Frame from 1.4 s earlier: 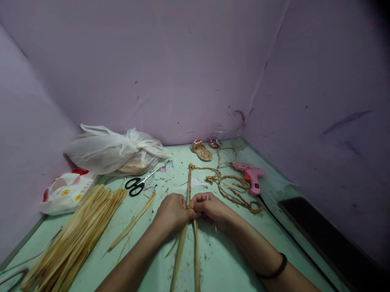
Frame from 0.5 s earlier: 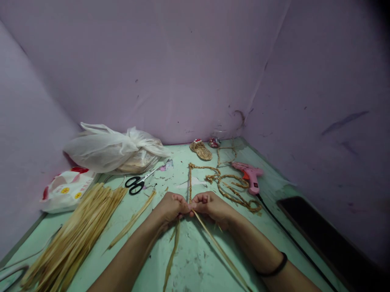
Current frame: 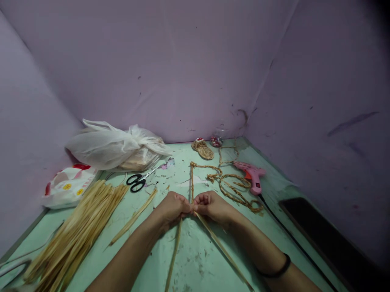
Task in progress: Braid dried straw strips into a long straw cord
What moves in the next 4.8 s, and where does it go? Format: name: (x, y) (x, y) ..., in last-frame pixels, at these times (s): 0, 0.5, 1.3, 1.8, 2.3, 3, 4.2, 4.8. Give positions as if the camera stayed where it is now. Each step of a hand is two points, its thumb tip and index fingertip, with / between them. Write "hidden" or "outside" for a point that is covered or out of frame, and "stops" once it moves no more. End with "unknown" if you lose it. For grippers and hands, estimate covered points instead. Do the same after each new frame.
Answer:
left hand: (193, 209)/(190, 212) (192, 211)/(188, 212) (192, 211)/(190, 212) (185, 212)/(185, 219) unknown
right hand: (191, 212)/(196, 211) (200, 211)/(199, 215) (203, 194)/(199, 196) (195, 210)/(194, 214) (192, 211)/(192, 213) (199, 214)/(195, 217) (204, 208)/(200, 183) (191, 211)/(193, 215)

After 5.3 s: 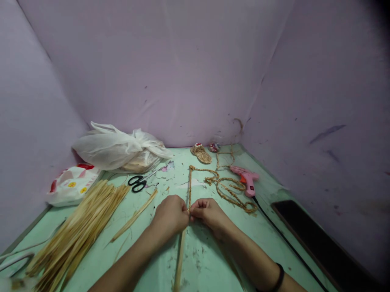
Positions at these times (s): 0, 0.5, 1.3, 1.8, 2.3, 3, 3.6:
left hand: (185, 214)/(184, 219) (199, 223)/(198, 227) (187, 215)/(185, 219) (188, 218)/(189, 218) (187, 216)/(187, 216) (196, 233)/(194, 235) (190, 219)/(190, 222)
right hand: (192, 213)/(190, 214) (191, 212)/(193, 211) (198, 215)/(194, 216) (192, 228)/(191, 232) (191, 216)/(191, 221) (192, 214)/(192, 215) (192, 216)/(192, 221)

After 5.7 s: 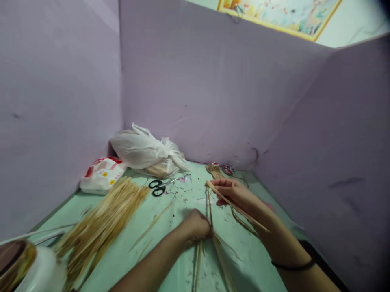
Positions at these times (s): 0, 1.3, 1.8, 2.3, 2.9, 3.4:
dried straw strip: (236, 208) (231, 269) (231, 272) (232, 272) (231, 273) (229, 272)
right hand: (212, 191)/(210, 187) (221, 233)/(215, 239) (218, 235)/(217, 234) (220, 233)/(220, 229) (220, 237)/(214, 230) (220, 233)/(214, 229)

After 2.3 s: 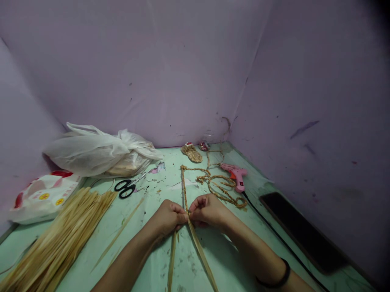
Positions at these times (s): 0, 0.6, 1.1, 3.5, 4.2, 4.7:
left hand: (189, 219)/(184, 225) (187, 220)/(183, 226) (187, 219)/(183, 226) (198, 245)/(199, 243) (187, 222)/(187, 229) (184, 223)/(188, 228)
right hand: (191, 217)/(191, 212) (192, 220)/(187, 215) (193, 215)/(188, 212) (189, 221)/(190, 221) (192, 220)/(189, 223) (189, 231)/(188, 231)

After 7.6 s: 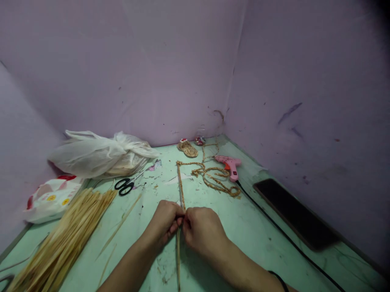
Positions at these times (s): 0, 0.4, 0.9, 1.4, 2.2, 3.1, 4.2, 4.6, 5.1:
left hand: (182, 217)/(182, 219) (185, 216)/(181, 219) (179, 219)/(178, 225) (193, 232)/(192, 237) (182, 221)/(182, 224) (183, 221)/(181, 224) (184, 217)/(186, 221) (182, 225)/(182, 227) (182, 225)/(180, 228)
right hand: (188, 222)/(186, 225) (189, 203)/(190, 212) (187, 216)/(187, 219) (184, 216)/(186, 216) (192, 219)/(191, 223) (186, 218)/(183, 220) (183, 220)/(185, 221) (192, 222)/(189, 225) (184, 233)/(187, 239)

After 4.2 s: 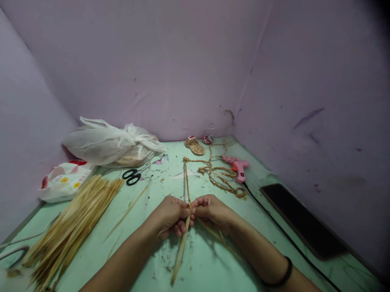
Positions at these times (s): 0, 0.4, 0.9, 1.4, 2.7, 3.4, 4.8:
left hand: (190, 211)/(193, 215) (188, 218)/(188, 220) (188, 218)/(186, 221) (190, 218)/(188, 221) (188, 211)/(190, 214) (193, 218)/(192, 217) unknown
right hand: (190, 213)/(191, 215) (197, 217)/(194, 219) (189, 226)/(192, 232) (192, 214)/(192, 216) (192, 216)/(194, 220) (195, 214)/(193, 219) (214, 186)/(215, 188)

